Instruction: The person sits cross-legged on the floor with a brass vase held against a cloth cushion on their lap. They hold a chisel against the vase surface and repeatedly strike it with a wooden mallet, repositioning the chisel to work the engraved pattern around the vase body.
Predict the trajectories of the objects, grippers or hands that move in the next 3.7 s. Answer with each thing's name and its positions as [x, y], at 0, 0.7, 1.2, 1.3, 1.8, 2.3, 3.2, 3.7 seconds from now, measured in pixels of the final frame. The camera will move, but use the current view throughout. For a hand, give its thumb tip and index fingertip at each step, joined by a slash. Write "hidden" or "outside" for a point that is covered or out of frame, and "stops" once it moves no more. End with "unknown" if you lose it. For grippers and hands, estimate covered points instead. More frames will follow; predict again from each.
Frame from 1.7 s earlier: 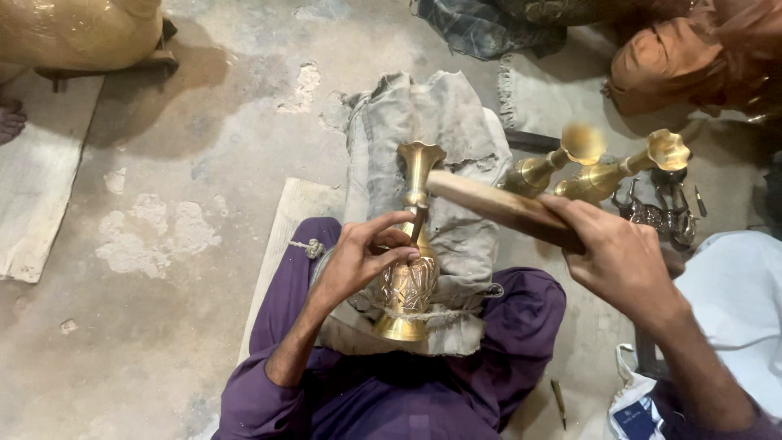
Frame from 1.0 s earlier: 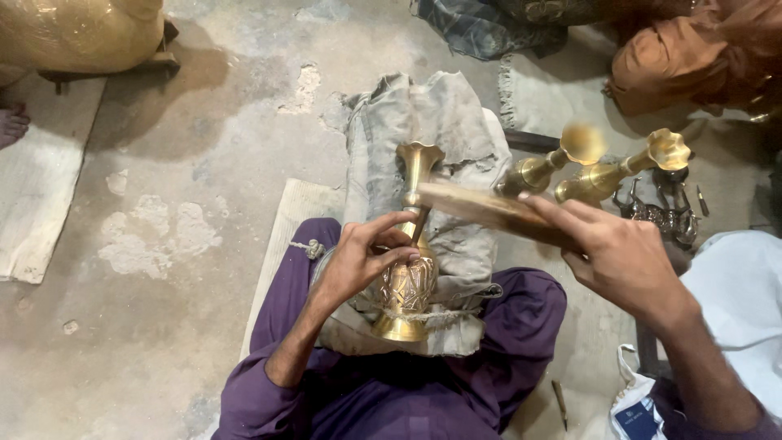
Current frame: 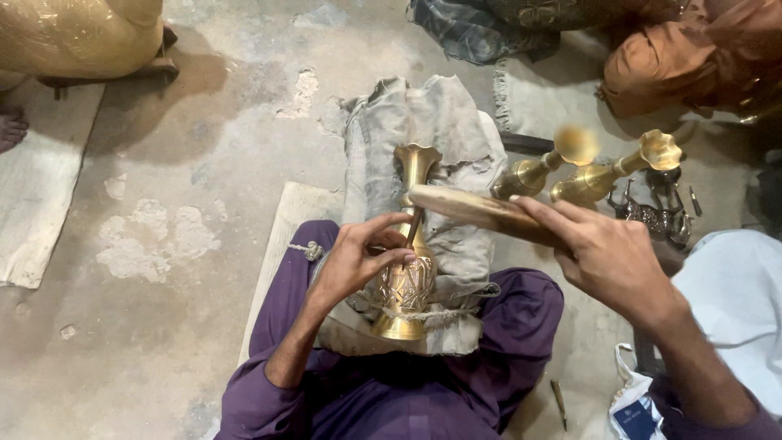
small metal chisel: [414, 227] [363, 235] [400, 266] [404, 270] [401, 279] [400, 273] [319, 267] [358, 319]
wooden mallet stick: [528, 221] [536, 241] [519, 255] [511, 260] [531, 287] [534, 286] hidden hidden
left hand: [410, 256]/[412, 217] [376, 257]/[368, 227] [399, 286]/[401, 256] [397, 285]/[402, 258] [398, 285]/[403, 265] [395, 285]/[400, 260] [338, 293]/[326, 265] [367, 326]/[368, 303]
right hand: [546, 243]/[521, 189] [520, 287]/[535, 253] [482, 314]/[496, 286] [500, 314]/[521, 274] [545, 288]/[508, 256] [540, 292]/[506, 243] unknown

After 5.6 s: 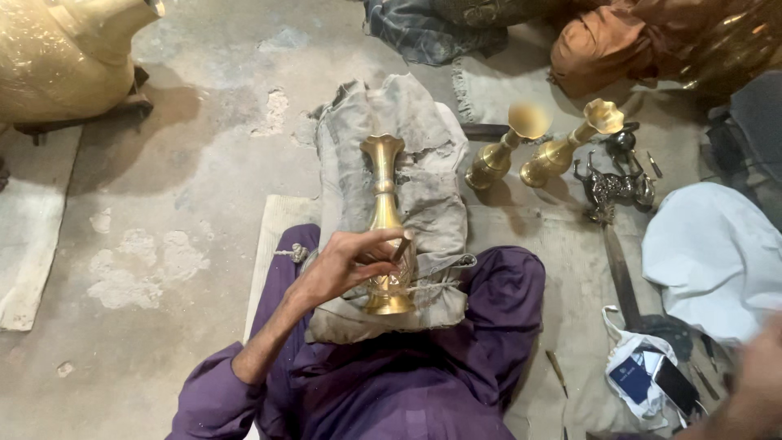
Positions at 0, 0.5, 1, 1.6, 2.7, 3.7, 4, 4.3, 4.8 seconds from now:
small metal chisel: [401, 248] [412, 258] [412, 259] [422, 262] [419, 262] [421, 275] [422, 268] [422, 272] [421, 277]
wooden mallet stick: hidden [479, 285] [512, 288] [529, 293] [528, 283] [529, 307] [509, 288] [525, 293] [530, 297]
left hand: [393, 270]/[408, 230] [402, 276]/[416, 246] [403, 278]/[418, 248] [406, 284]/[428, 255] [400, 283]/[417, 254] [398, 287]/[423, 268] stops
right hand: [730, 301]/[777, 292] [498, 327]/[490, 272] [532, 309]/[524, 260] [524, 323]/[525, 275] [522, 315]/[521, 264] [527, 329]/[527, 286] [532, 320]/[528, 274] [531, 315]/[538, 274] [531, 317]/[536, 281]

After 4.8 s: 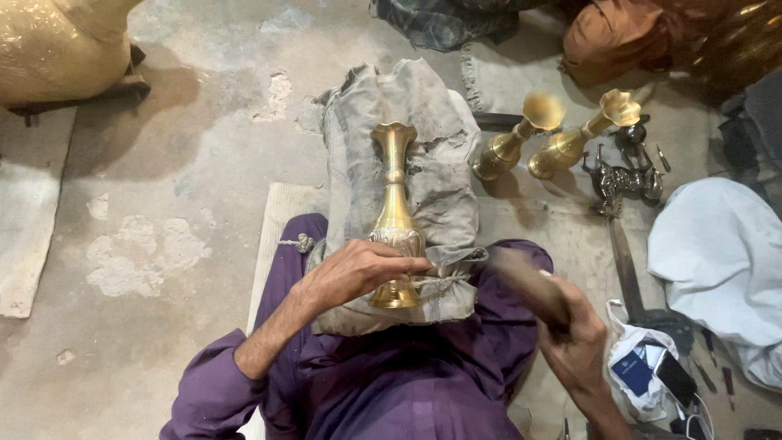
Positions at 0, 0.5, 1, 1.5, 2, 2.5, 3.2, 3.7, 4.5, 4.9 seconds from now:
small metal chisel: [429, 270] [426, 266] [427, 275] [417, 271] [411, 270] [267, 255] [264, 249] [297, 271] [354, 309] [390, 331]
wooden mallet stick: [538, 291] [519, 291] [516, 297] [516, 293] [509, 285] [495, 326] [494, 359] stops
knotted rope: [418, 282] [418, 282] [418, 282] [418, 282] [418, 282] [380, 282] [378, 275] [378, 277] [413, 328] [413, 328]
left hand: [405, 282]/[432, 261] [406, 283]/[429, 260] [407, 286]/[432, 266] [398, 286]/[421, 263] [395, 285]/[411, 267] [283, 236]/[284, 228] [289, 232]/[287, 219] [294, 201]/[290, 190] [368, 311]/[364, 295] [390, 320]/[390, 297]
right hand: [538, 311]/[545, 276] [545, 318]/[537, 273] [538, 319]/[530, 278] [547, 315]/[535, 277] [533, 302]/[518, 265] [473, 344]/[498, 322] [485, 320]/[491, 296] [428, 306]/[428, 267] [441, 276]/[437, 254] [426, 280]/[433, 255]

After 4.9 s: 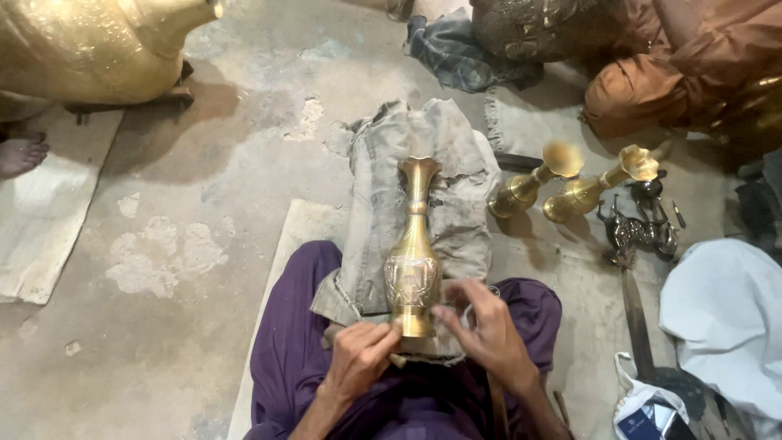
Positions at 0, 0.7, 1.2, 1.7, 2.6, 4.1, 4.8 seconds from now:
small metal chisel: [393, 358] [376, 351] [369, 345] [376, 350] [355, 337] hidden [355, 250]
wooden mallet stick: [497, 397] [497, 397] [497, 397] [497, 397] [497, 397] [497, 397] [490, 360]
knotted rope: [428, 361] [428, 361] [428, 361] [428, 361] [408, 357] [375, 300] [398, 313]
left hand: [395, 346]/[397, 323] [385, 349]/[387, 329] [382, 342]/[379, 328] [380, 348]/[380, 331] [352, 351]/[366, 332] [305, 245]/[297, 234] [371, 267]/[358, 232]
right hand: [435, 310]/[444, 286] [436, 350]/[438, 333] [467, 343]/[494, 324] [692, 328]/outside [463, 363]/[460, 351] [418, 334]/[408, 317] [475, 383]/[496, 343]

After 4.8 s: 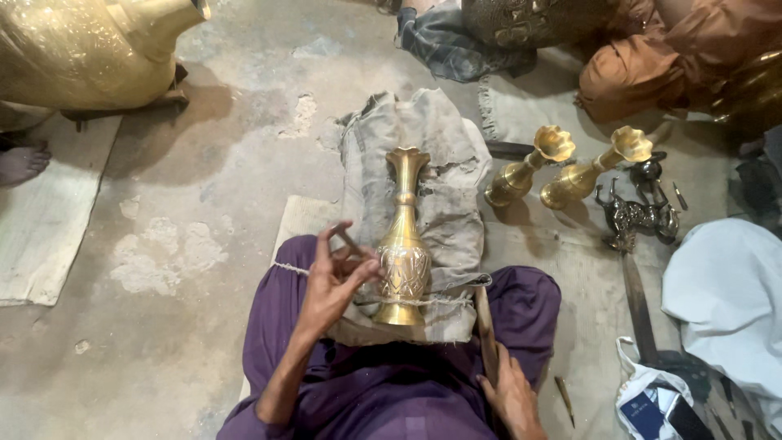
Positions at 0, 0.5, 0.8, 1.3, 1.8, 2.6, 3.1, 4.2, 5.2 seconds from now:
small metal chisel: [349, 242] [392, 247] [399, 253] [404, 256] [404, 256] [405, 259] [406, 260] [407, 261] [412, 260]
wooden mallet stick: [490, 348] [544, 326] [526, 273] [504, 258] [482, 239] [504, 251] [508, 250] [493, 240] [491, 242]
left hand: [365, 259]/[352, 225] [396, 271]/[389, 227] [400, 272]/[399, 237] [403, 275]/[401, 240] [405, 277]/[400, 243] [405, 278]/[401, 243] [404, 278]/[404, 245] [403, 281]/[407, 248] [404, 279]/[411, 245]
right hand: [476, 372]/[497, 332] [533, 326]/[547, 304] [537, 316]/[549, 272] [544, 276]/[508, 234] [535, 280]/[509, 214] [549, 280]/[511, 230] [556, 275]/[510, 224] [534, 286]/[518, 221] [537, 288]/[519, 227]

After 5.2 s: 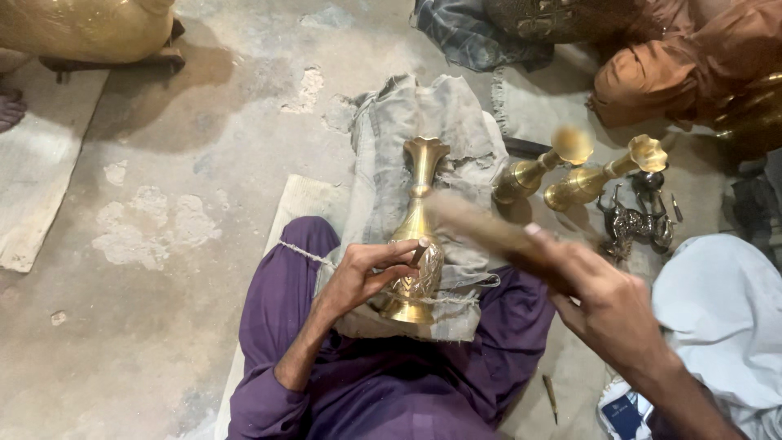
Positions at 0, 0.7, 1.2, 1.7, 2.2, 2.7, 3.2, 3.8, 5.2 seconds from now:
small metal chisel: [418, 253] [420, 252] [409, 237] [409, 236] [407, 234] [406, 235] [404, 242] [395, 246] [383, 252]
wooden mallet stick: [525, 251] [533, 252] [531, 252] [521, 216] [528, 222] [532, 224] [546, 231] [543, 239] [521, 228]
left hand: [408, 272]/[418, 238] [407, 272]/[418, 238] [408, 262]/[407, 226] [410, 265]/[409, 229] [408, 262]/[407, 227] [408, 262]/[405, 226] [408, 264]/[402, 229] [405, 266]/[393, 230] [403, 270]/[383, 241]
right hand: [544, 292]/[533, 230] [545, 291]/[542, 232] [548, 272]/[513, 223] [529, 239]/[514, 191] [536, 239]/[516, 197] [535, 243]/[514, 201] [554, 238]/[515, 205] [556, 249]/[508, 209] [516, 228]/[468, 204]

